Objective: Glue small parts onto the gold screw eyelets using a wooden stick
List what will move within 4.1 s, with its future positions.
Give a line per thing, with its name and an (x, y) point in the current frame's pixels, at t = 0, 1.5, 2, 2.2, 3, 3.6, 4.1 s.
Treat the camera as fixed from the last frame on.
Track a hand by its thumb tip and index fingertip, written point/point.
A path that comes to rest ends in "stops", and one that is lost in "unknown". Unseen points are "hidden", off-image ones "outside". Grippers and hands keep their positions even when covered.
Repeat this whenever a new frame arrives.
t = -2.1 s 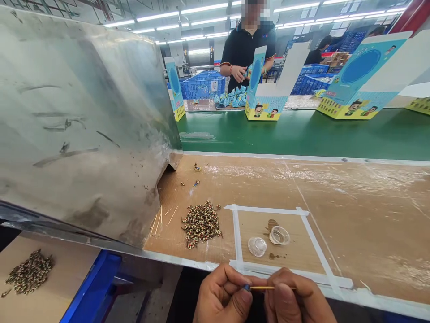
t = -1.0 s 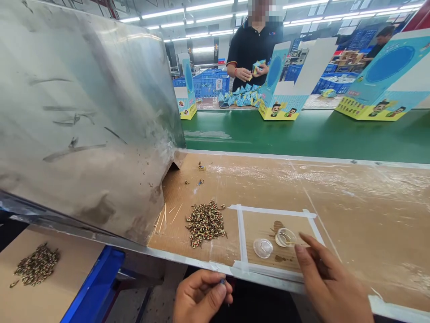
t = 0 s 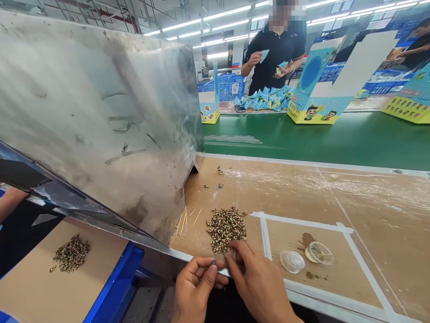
small blue part: (214, 263) (244, 297) (254, 317) (254, 319) (256, 321) outside outside
left hand: (220, 264)/(217, 265) (246, 304)/(246, 304) (251, 321)/(254, 322) (252, 321)/outside outside outside outside
right hand: (233, 250)/(228, 249) (255, 304)/(247, 310) (269, 316)/(256, 322) (268, 320)/outside outside outside/(263, 319) outside/(263, 318)

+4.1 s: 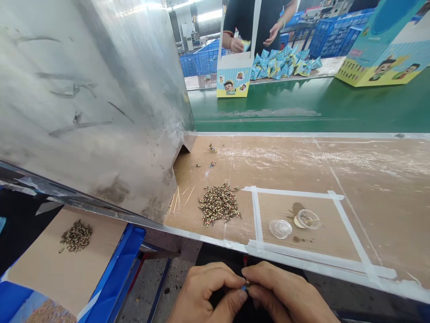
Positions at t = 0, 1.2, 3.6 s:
left hand: (242, 291)/(249, 294) (241, 288)/(240, 283) (228, 264)/(236, 263)
right hand: (260, 290)/(244, 278) (258, 280)/(242, 283) (288, 281)/(291, 302)

